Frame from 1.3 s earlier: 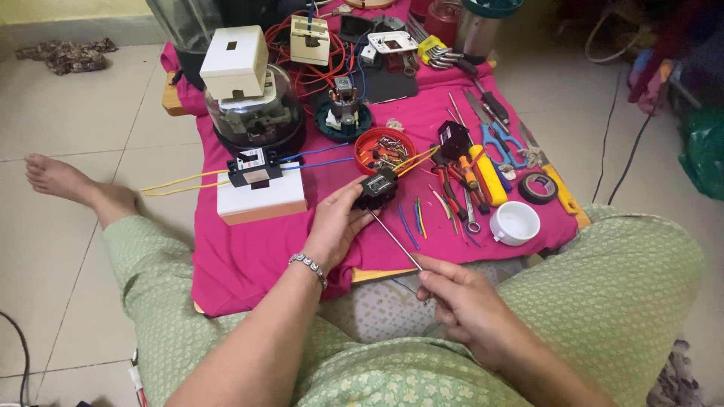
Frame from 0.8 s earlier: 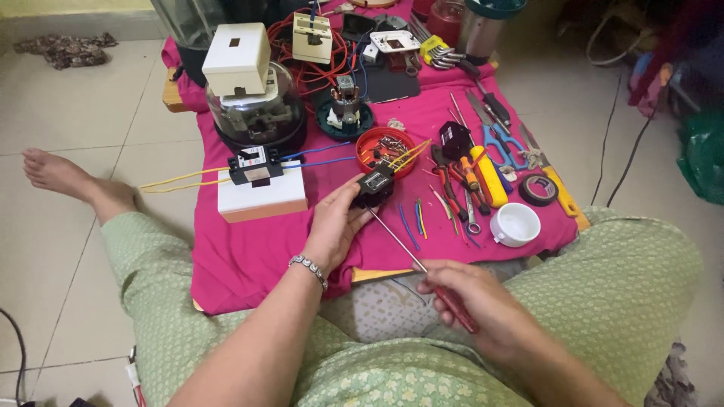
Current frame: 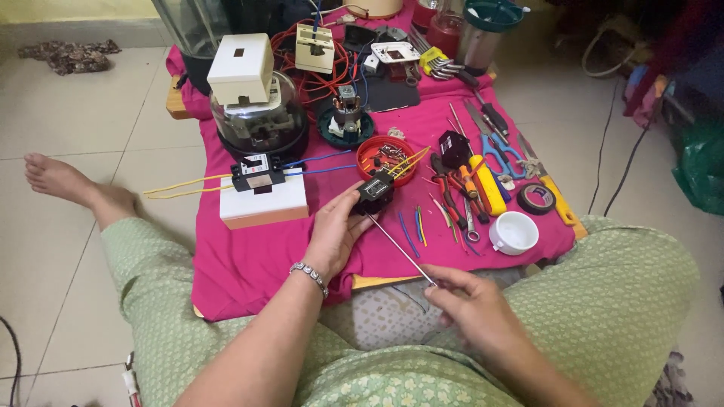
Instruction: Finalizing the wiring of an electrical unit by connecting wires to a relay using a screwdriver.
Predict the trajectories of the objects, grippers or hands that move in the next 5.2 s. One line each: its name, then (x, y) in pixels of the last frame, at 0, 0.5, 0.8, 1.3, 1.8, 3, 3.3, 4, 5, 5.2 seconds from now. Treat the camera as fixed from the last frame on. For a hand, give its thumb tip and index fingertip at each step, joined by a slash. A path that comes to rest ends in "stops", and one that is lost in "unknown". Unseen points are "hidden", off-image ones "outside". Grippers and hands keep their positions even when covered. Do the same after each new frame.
long screwdriver with red handle: (422, 272) (425, 266) (426, 266) (427, 265) (428, 264) (428, 262) (431, 256) (468, 238) (438, 214) (435, 215)
left hand: (355, 196)/(365, 182) (353, 194)/(365, 182) (353, 194)/(364, 182) (353, 194)/(363, 181) (354, 194)/(364, 182) (352, 194)/(362, 183) (345, 190)/(358, 181) (362, 191)/(356, 188) (401, 240)/(398, 228) (401, 238)/(401, 226)
right hand: (428, 296)/(424, 268) (432, 296)/(428, 268) (435, 288)/(427, 266) (435, 283)/(436, 260) (438, 286)/(433, 267) (438, 289)/(434, 259) (442, 285)/(441, 270) (476, 257)/(468, 257) (429, 238)/(439, 239) (429, 240)/(439, 241)

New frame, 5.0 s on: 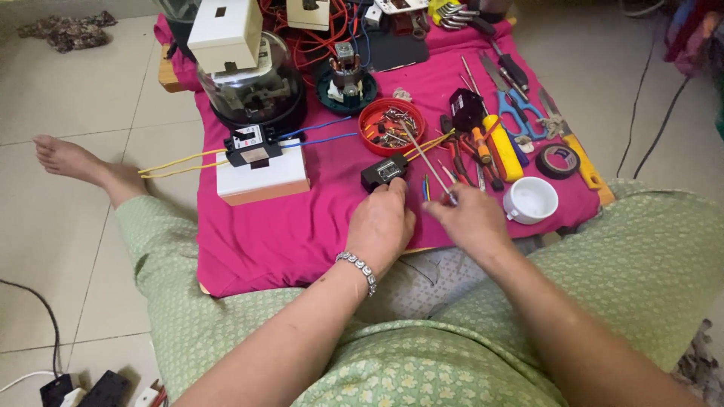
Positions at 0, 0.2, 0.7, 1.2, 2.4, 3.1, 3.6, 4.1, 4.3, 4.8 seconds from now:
long screwdriver with red handle: (442, 184) (440, 185) (447, 184) (449, 183) (428, 180) (449, 176) (422, 160) (405, 163) (400, 160) (415, 149)
short blue wire: hidden hidden (406, 196) (406, 195) (411, 183) (381, 200) (351, 186) (350, 180) stops
short yellow-green wire: (428, 189) (428, 189) (437, 191) (446, 193) (419, 182) (389, 208) (376, 211) stops
left hand: (402, 213)/(399, 201) (402, 211)/(402, 198) (398, 210)/(404, 204) (399, 212)/(405, 200) (418, 197)/(416, 195) (372, 207)/(375, 202) (347, 195)/(345, 189) (350, 196)/(354, 181) (349, 197)/(355, 182) (347, 188)/(346, 180)
right hand: (433, 210)/(443, 211) (433, 212)/(444, 213) (443, 209)/(458, 212) (442, 208)/(460, 212) (419, 206)/(421, 208) (432, 195)/(432, 195) (405, 172)/(413, 182) (389, 178)/(401, 174) (385, 175)/(400, 159) (408, 148)/(414, 155)

